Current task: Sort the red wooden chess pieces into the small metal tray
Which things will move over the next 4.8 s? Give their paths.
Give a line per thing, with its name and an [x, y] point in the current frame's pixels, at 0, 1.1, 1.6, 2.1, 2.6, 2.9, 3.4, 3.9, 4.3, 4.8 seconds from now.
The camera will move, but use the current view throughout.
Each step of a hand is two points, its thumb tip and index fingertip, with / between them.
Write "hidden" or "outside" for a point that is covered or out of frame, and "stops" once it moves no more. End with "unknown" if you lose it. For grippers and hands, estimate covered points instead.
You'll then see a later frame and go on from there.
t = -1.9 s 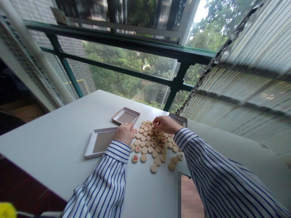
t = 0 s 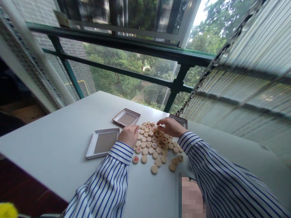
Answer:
round wooden chess piece with red character: hidden hidden hidden hidden [151, 133] [148, 131] [144, 133] [131, 139] stops
left hand: [137, 129]/[140, 127] [137, 129]/[139, 126] [137, 129]/[139, 127] [137, 129]/[139, 126] [133, 127]/[136, 124] [144, 133]/[145, 127] [146, 136]/[147, 132] [133, 140]/[132, 139] stops
right hand: [159, 127]/[157, 126] [156, 123]/[157, 123] [157, 121]/[157, 121] [156, 126]/[155, 125] [151, 135]/[151, 136] [149, 131]/[147, 130] [147, 131]/[147, 132] [159, 126]/[158, 129] [167, 138]/[166, 136] [157, 136]/[160, 135]

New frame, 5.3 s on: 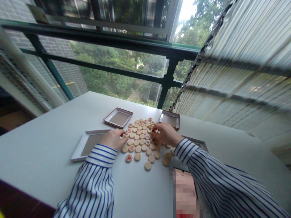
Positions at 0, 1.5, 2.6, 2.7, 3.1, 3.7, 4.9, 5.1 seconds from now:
round wooden chess piece with black character: [166, 162] [166, 162] [166, 162] [166, 162] [166, 162] [166, 162] [167, 154] [166, 155]
left hand: [127, 137]/[126, 134] [139, 135]/[138, 132] [138, 136]/[139, 133] [138, 135]/[139, 133] [139, 136]/[139, 133] [146, 141]/[147, 139] [149, 144]/[150, 141] [149, 144]/[150, 141]
right hand: [154, 133]/[153, 132] [160, 136]/[160, 136] [172, 126]/[172, 125] [172, 125]/[171, 126] [169, 124]/[169, 124] [167, 161]/[166, 160] [169, 155]/[162, 149] [168, 157]/[163, 155]

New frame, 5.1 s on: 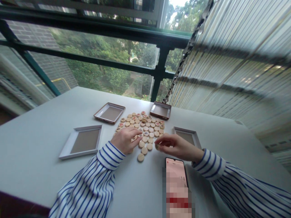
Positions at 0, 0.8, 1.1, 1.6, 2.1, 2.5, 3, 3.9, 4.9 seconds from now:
round wooden chess piece with red character: [145, 151] [145, 151] [145, 151] [145, 151] [145, 151] [145, 151] [145, 151] [130, 148] [132, 146]
round wooden chess piece with black character: [141, 157] [140, 158] [141, 156] [141, 155] [137, 145] [138, 148] [139, 152] [139, 157] [139, 158]
round wooden chess piece with black character: [157, 146] [155, 153] stops
left hand: [141, 137]/[142, 134] [141, 154]/[142, 148] [141, 157]/[142, 152] [141, 159]/[141, 155] [137, 149]/[137, 144] [135, 147]/[137, 147] [126, 145]/[126, 141] [131, 149]/[128, 145] [129, 148]/[129, 144]
right hand: [159, 148]/[155, 146] [157, 155]/[160, 156] [157, 155]/[159, 153] [162, 154]/[162, 152] [159, 155]/[158, 153] [142, 157]/[140, 149] [141, 157]/[142, 153] [142, 159]/[142, 150] [135, 148]/[131, 147]

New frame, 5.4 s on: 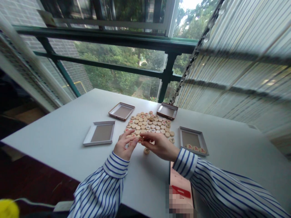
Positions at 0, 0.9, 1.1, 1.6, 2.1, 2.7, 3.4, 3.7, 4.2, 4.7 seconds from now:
round wooden chess piece with red character: [140, 140] [154, 129] [165, 125] [184, 116] [188, 116] [187, 124] stops
left hand: [136, 139]/[138, 138] [154, 128]/[151, 128] [165, 123]/[160, 119] [185, 116]/[180, 112] [194, 115]/[190, 112] [190, 124]/[187, 121] [190, 126]/[187, 123] stops
right hand: [143, 143]/[138, 138] [178, 132]/[171, 125] [189, 127]/[183, 119] [202, 122]/[195, 115] [203, 122]/[197, 116] [193, 126]/[188, 121] [191, 128]/[186, 126] [191, 128]/[188, 126] [191, 128]/[188, 125] [190, 129]/[186, 127]

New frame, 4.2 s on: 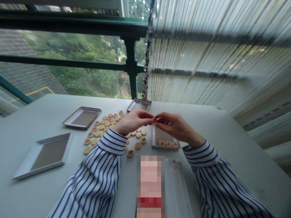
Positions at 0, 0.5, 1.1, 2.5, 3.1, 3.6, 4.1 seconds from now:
round wooden chess piece with red character: [155, 121] [154, 122] [154, 125] [156, 140] [156, 141] stops
left hand: [154, 121]/[155, 119] [155, 123]/[154, 119] [153, 124]/[153, 121] [151, 131]/[155, 127] stops
right hand: [156, 124]/[154, 121] [156, 125]/[153, 123] [156, 128]/[154, 126] [156, 141]/[159, 141] [157, 137]/[160, 140] [158, 139]/[160, 142] [158, 141]/[160, 143]

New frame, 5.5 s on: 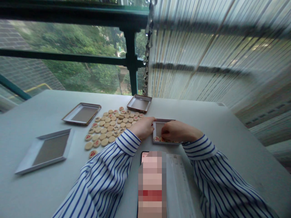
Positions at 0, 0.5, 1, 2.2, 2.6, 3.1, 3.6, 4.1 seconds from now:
left hand: [153, 128]/[157, 122] [153, 127]/[157, 122] [154, 128]/[157, 122] [154, 128]/[158, 122] [154, 128]/[158, 122] [149, 119]/[151, 111] [146, 106]/[145, 101] [125, 113]/[125, 112]
right hand: [165, 136]/[166, 138] [160, 137]/[162, 139] [162, 135]/[163, 138] [178, 123]/[175, 122] [178, 123]/[175, 122] [175, 120]/[174, 117] [174, 113]/[172, 110] [170, 114]/[167, 111]

